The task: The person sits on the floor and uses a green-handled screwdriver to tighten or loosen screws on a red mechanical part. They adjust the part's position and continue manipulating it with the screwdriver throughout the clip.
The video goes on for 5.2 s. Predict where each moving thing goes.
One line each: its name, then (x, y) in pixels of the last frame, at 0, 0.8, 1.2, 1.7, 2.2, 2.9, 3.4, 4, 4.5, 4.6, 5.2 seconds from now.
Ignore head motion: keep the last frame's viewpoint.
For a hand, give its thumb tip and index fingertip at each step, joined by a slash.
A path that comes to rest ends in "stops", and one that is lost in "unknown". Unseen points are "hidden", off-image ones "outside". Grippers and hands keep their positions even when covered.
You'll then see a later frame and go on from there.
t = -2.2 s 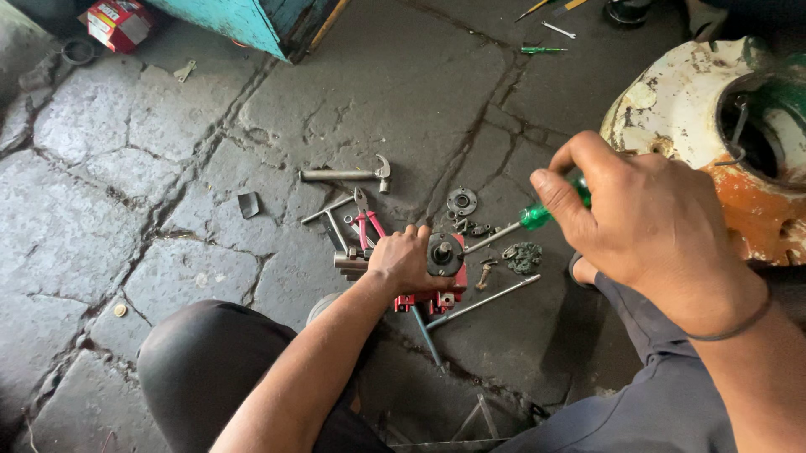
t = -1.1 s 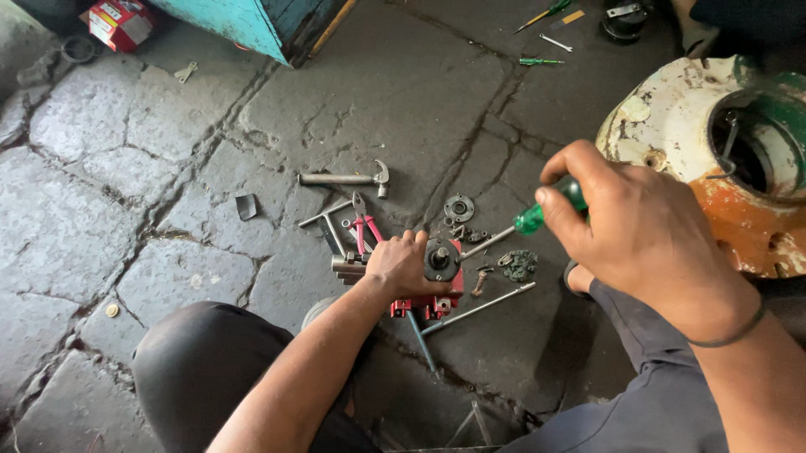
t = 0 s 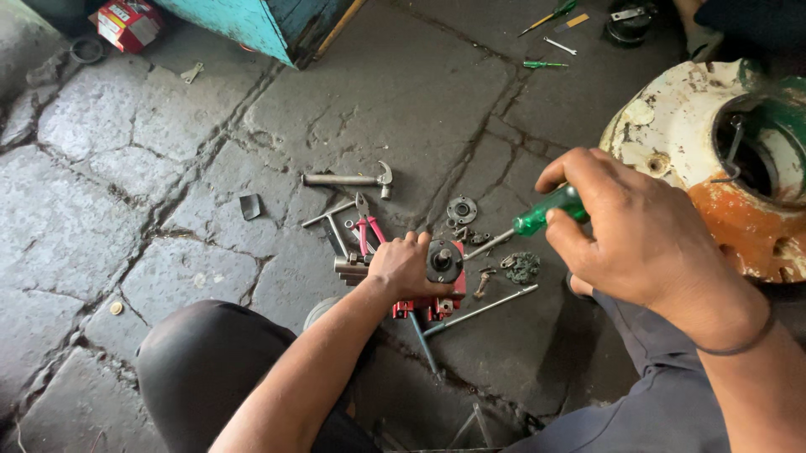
large green-handled screwdriver: (519, 229) (523, 232) (513, 235) (513, 233) (540, 225) (524, 234) (497, 239) (497, 240) (495, 240) stops
left hand: (451, 295)/(417, 244) (454, 302)/(418, 247) (456, 303)/(421, 248) (460, 302)/(424, 246) (455, 297)/(422, 246) (456, 294)/(429, 221) (459, 292)/(435, 225) stops
right hand: (541, 209)/(545, 187) (537, 202)/(559, 185) (521, 230)/(534, 188) (514, 216)/(526, 212) (552, 187)/(560, 189) (537, 206)/(554, 191) (502, 222)/(523, 204) (498, 221)/(521, 203) (499, 220)/(522, 203) (498, 219)/(521, 203) (490, 226)/(507, 211)

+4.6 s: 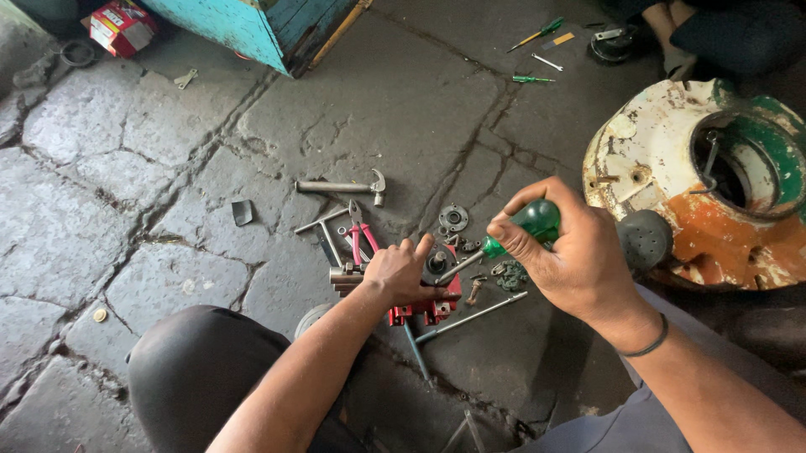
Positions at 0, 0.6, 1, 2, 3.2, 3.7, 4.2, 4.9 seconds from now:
right hand: (490, 231)/(512, 215) (481, 238)/(498, 222) (507, 207)/(511, 211) (495, 195)/(527, 192) (493, 177)/(499, 218) (477, 187)/(488, 235) (486, 216)/(498, 198) (486, 224)/(500, 205)

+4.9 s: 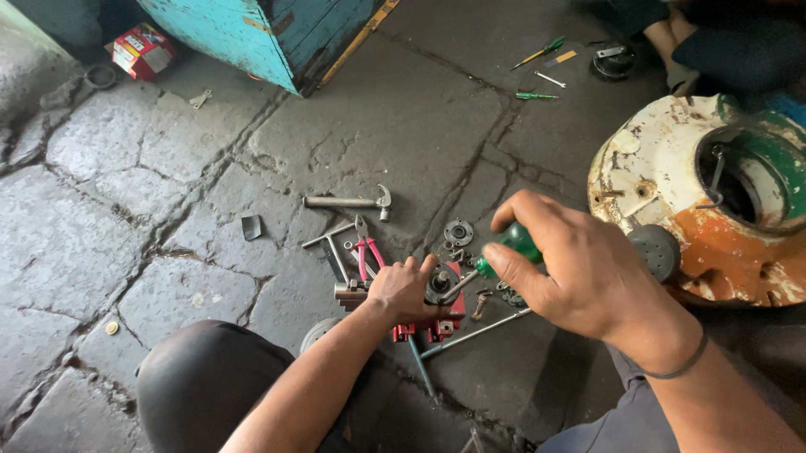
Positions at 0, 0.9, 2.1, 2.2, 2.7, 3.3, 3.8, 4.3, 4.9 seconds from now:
large green-handled screwdriver: (481, 271) (486, 264) (500, 262) (495, 265) (492, 262) (487, 260) (489, 259) (483, 259) (495, 257)
right hand: (489, 244)/(503, 226) (500, 243)/(511, 213) (514, 231)/(533, 222) (508, 240)/(521, 218) (503, 236)/(518, 213) (499, 244)/(502, 207) (499, 245)/(516, 201) (501, 234)/(520, 217) (511, 230)/(531, 217)

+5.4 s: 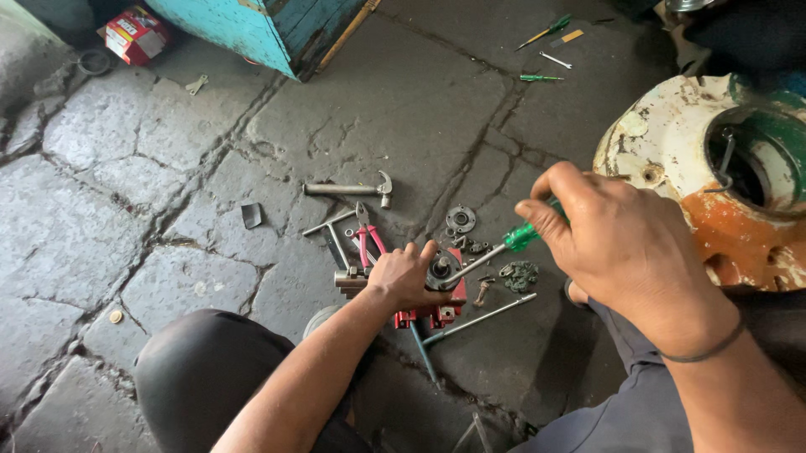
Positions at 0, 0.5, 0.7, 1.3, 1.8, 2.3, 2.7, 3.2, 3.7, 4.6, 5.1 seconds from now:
large green-handled screwdriver: (508, 244) (507, 246) (502, 248) (497, 248) (494, 251) (524, 244) (536, 232) (522, 267) (534, 237) (483, 327) (500, 315)
dark round cover plate: (442, 269) (442, 269) (442, 269) (442, 269) (442, 269) (442, 269) (442, 269) (442, 269) (442, 269) (436, 275) (470, 244)
left hand: (453, 304)/(430, 242) (452, 303)/(430, 241) (453, 302)/(430, 241) (452, 302)/(429, 240) (452, 303)/(429, 241) (454, 303)/(429, 241) (453, 306)/(427, 245) (439, 303)/(418, 241) (435, 302)/(411, 247) (447, 310)/(421, 245) (446, 316)/(422, 235)
right hand: (531, 220)/(548, 208) (535, 210)/(550, 210) (527, 218)/(530, 189) (510, 226)/(531, 192) (514, 241)/(522, 207) (553, 237)/(554, 210) (551, 221)/(567, 200) (544, 246)/(554, 247) (552, 211)/(568, 201) (449, 268)/(447, 259) (495, 244)/(491, 239)

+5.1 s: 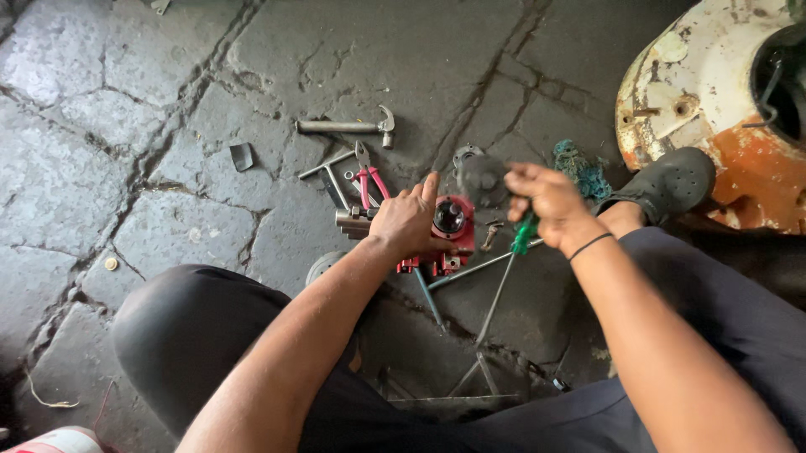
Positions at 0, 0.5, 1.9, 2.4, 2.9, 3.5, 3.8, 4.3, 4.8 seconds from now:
large green-handled screwdriver: (514, 257) (575, 303) (534, 285) stops
red gearbox housing with shaft: (440, 235) (436, 234) (438, 233) (433, 232) (449, 226) (464, 227) (456, 230) (457, 237) (452, 239)
dark round cover plate: (482, 180) (519, 255) hidden hidden (506, 285) stops
left hand: (455, 258)/(428, 172) (454, 252)/(430, 195) (455, 252)/(429, 194) (438, 258)/(431, 196) (405, 234)/(396, 204) (435, 256)/(409, 256) (398, 256)/(394, 250) (403, 247)/(402, 244) (403, 251)/(398, 245)
right hand: (511, 179)/(506, 173) (533, 246)/(535, 239) (474, 217)/(470, 224) (454, 216)/(457, 212) (480, 208)/(476, 206) (498, 210)/(493, 202) (480, 221)/(487, 196) (472, 229)/(491, 207) (471, 232)/(489, 213)

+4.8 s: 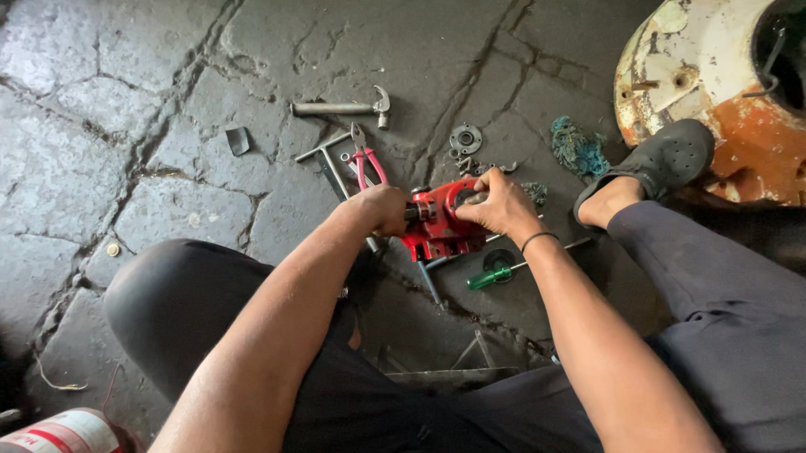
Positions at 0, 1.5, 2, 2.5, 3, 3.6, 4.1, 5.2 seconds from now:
large green-handled screwdriver: (526, 263) (526, 263) (513, 256) (594, 165) (563, 197) (531, 220) (526, 203) (517, 203)
red gearbox housing with shaft: (445, 220) (443, 207) (445, 210) (427, 208) (418, 211) stops
left hand: (396, 234)/(391, 228) (434, 242)/(403, 191) (426, 241)/(404, 190) (421, 241)/(399, 182) (433, 239)/(399, 177) (432, 238)/(396, 176) (440, 235)/(406, 173) (436, 243)/(419, 175)
right hand: (462, 212)/(481, 193) (478, 274)/(494, 254) (466, 271)/(474, 265) (624, 190)/(619, 197) (598, 242)/(606, 198) (588, 234)/(568, 202) (601, 219)/(554, 201) (577, 221)/(548, 196)

